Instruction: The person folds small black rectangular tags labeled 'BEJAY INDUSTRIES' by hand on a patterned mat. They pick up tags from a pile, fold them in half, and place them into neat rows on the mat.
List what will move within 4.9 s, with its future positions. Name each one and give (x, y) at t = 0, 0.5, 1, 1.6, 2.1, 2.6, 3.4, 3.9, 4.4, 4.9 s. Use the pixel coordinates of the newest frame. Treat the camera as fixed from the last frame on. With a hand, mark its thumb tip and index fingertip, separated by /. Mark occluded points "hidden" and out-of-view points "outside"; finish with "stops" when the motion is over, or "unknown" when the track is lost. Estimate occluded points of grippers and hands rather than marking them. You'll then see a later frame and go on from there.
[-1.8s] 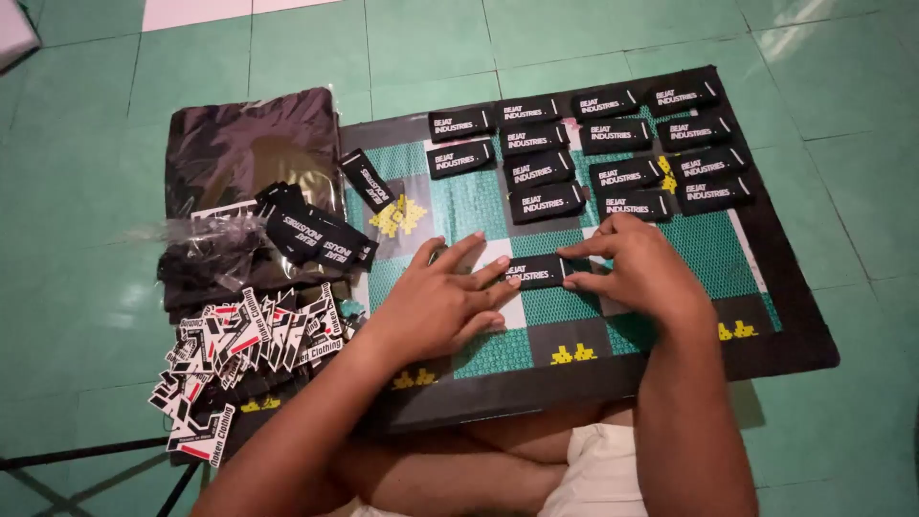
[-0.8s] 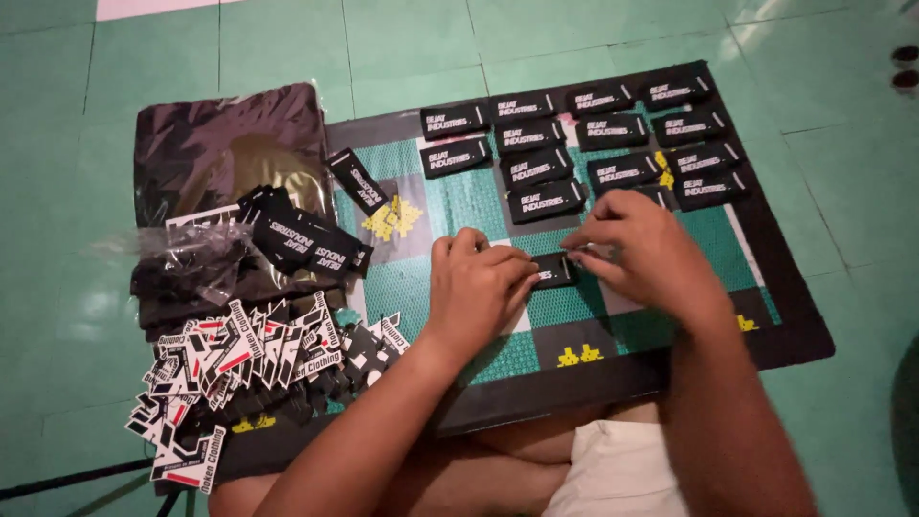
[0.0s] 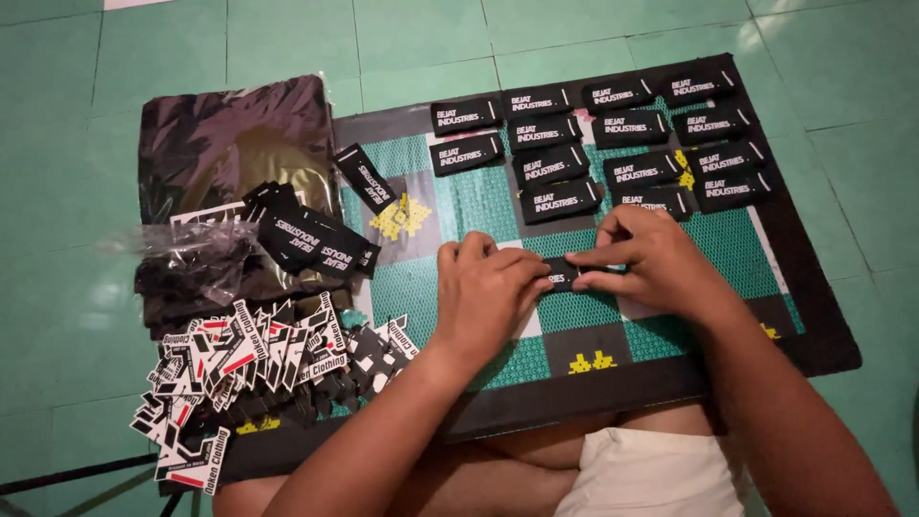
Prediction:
black Bejat Industries tag: (550, 274) (552, 274) (550, 275) (550, 275) (551, 274) (550, 277) (552, 277) (550, 277) (540, 273) (473, 237)
left hand: (549, 278)/(544, 272) (550, 282)/(543, 270) (541, 294)/(526, 270) (532, 298)/(512, 272) (530, 296)/(512, 270) (533, 299)/(516, 268) (534, 302)/(536, 262) (531, 300)/(527, 272) (528, 297)/(522, 245) (418, 231)/(399, 191)
right hand: (579, 280)/(572, 261) (586, 283)/(580, 259) (589, 284)/(583, 260) (590, 284)/(585, 259) (589, 282)/(585, 257) (587, 286)/(583, 256) (586, 293)/(582, 259) (566, 294)/(563, 266) (558, 288)/(564, 275) (492, 252)/(498, 232)

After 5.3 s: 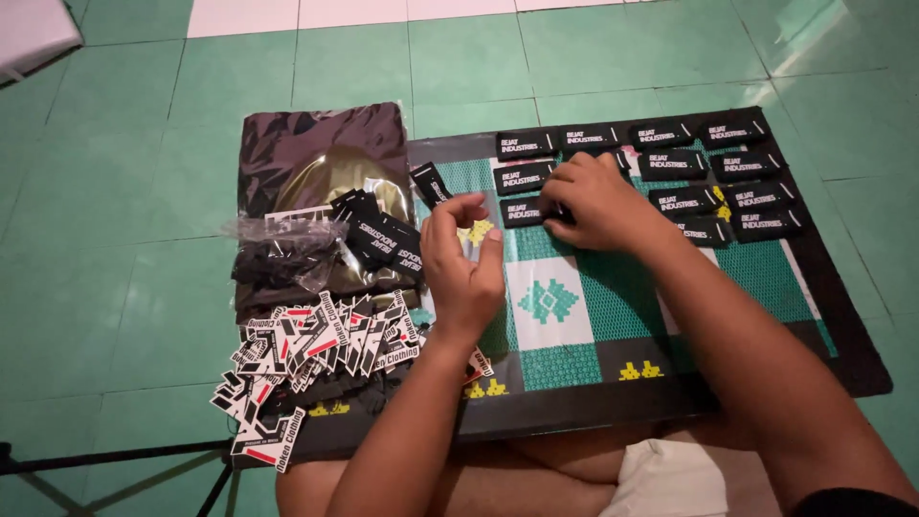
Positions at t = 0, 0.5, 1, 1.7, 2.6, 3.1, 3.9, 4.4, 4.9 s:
black Bejat Industries tag: (432, 187) (432, 187) (432, 187) (425, 195) (558, 244) (585, 245) stops
left hand: (493, 235)/(481, 204) (493, 234)/(482, 204) (500, 241)/(497, 214) (489, 258)/(492, 240) (539, 245)/(553, 252) (554, 253)/(549, 240) (540, 254)/(551, 235) (554, 263)/(549, 249) (556, 259)/(553, 230)
right hand: (547, 226)/(551, 209) (550, 226)/(553, 210) (543, 224)/(551, 207) (434, 211)/(449, 204) (596, 245)/(589, 235) (612, 243)/(612, 224) (613, 251)/(612, 225) (618, 248)/(615, 222) (607, 253)/(608, 226)

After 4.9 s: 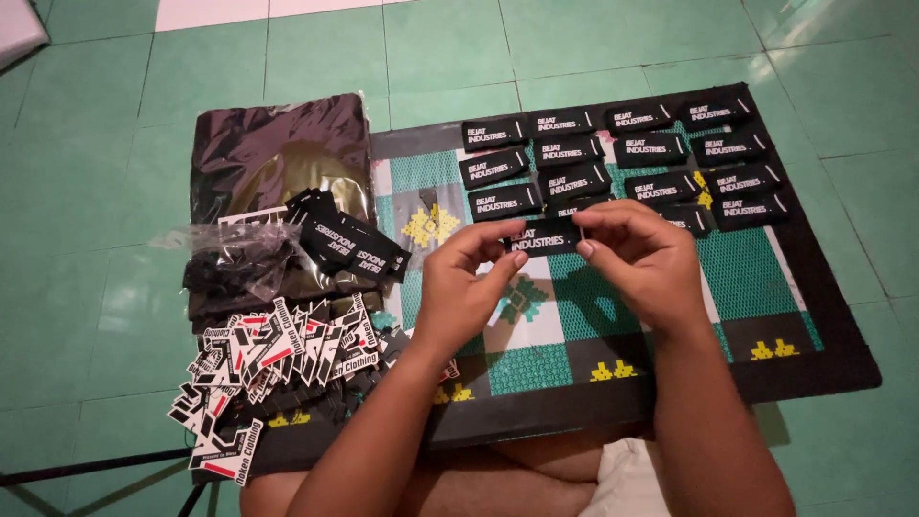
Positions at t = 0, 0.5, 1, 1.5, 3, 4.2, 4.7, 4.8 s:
black Bejat Industries tag: (544, 237) (546, 235) (545, 237) (541, 261) (541, 288) stops
left hand: (522, 254)/(517, 223) (520, 254)/(519, 220) (519, 256)/(519, 220) (511, 276)/(521, 254) (519, 298)/(521, 285) (525, 300)/(528, 287) (513, 304)/(516, 293) (512, 307)/(514, 292)
right hand: (576, 245)/(577, 216) (583, 242)/(585, 212) (581, 243)/(582, 213) (581, 265)/(571, 238) (573, 293)/(563, 273) (561, 298)/(556, 279) (569, 301)/(564, 280) (577, 296)/(571, 279)

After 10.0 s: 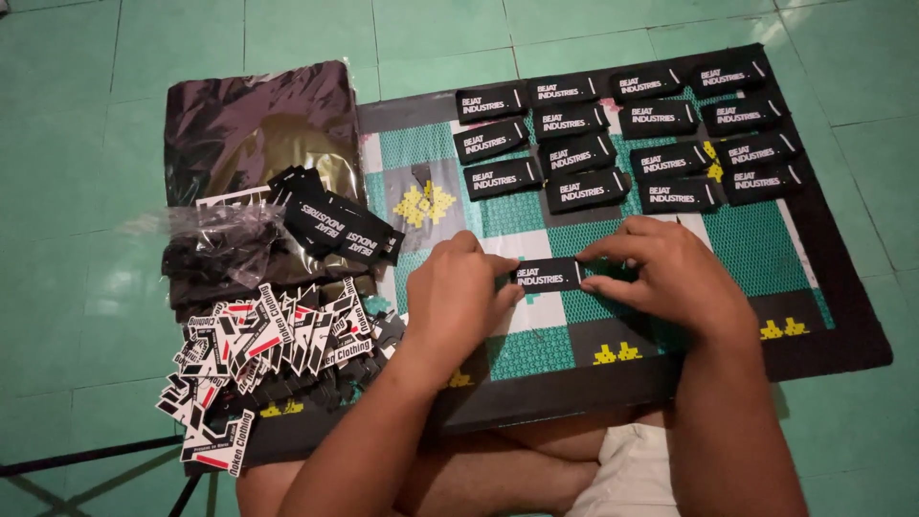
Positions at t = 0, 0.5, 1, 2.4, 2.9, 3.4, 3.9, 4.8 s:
black Bejat Industries tag: (549, 274) (549, 272) (551, 272) (528, 280) stops
bunch of unfolded black tags: (327, 217) (327, 217) (327, 217) (319, 208) (321, 210) (289, 200) (498, 244) (564, 291)
left hand: (511, 292)/(512, 269) (512, 294)/(510, 270) (522, 288)/(510, 262) (317, 212)/(313, 215) (342, 239)/(332, 221) (281, 236)/(261, 169) (472, 247)/(466, 226) (519, 269)/(535, 285)
right hand: (587, 281)/(583, 256) (591, 282)/(584, 255) (593, 276)/(583, 250) (598, 257)/(586, 239) (597, 257)/(586, 240) (603, 247)/(596, 223) (597, 255)/(546, 232) (571, 302)/(536, 256)

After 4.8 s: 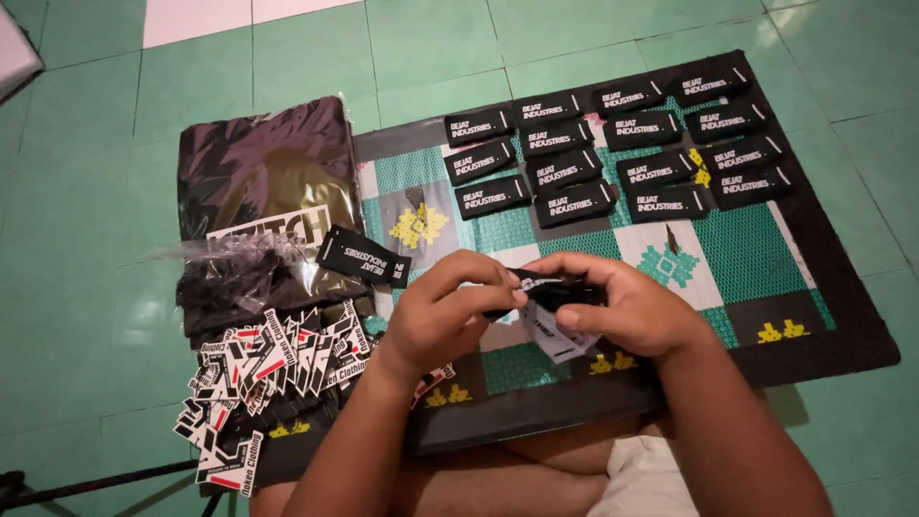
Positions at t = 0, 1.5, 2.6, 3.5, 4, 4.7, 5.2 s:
bunch of unfolded black tags: (550, 304) (422, 280) (431, 299) (403, 253) (402, 266) stops
black Bejat Industries tag: hidden hidden (445, 250) (551, 276) (538, 305) (540, 317) (551, 331)
left hand: (501, 286)/(517, 301) (412, 321)/(406, 287) (429, 259)/(432, 250) (458, 326)/(467, 296) (517, 322)/(522, 289) (519, 341)/(516, 314) (521, 329)/(519, 319)
right hand: (559, 314)/(526, 271) (510, 322)/(498, 306) (522, 307)/(509, 258) (574, 298)/(543, 237) (572, 314)/(539, 265) (569, 325)/(541, 297) (563, 354)/(567, 311)

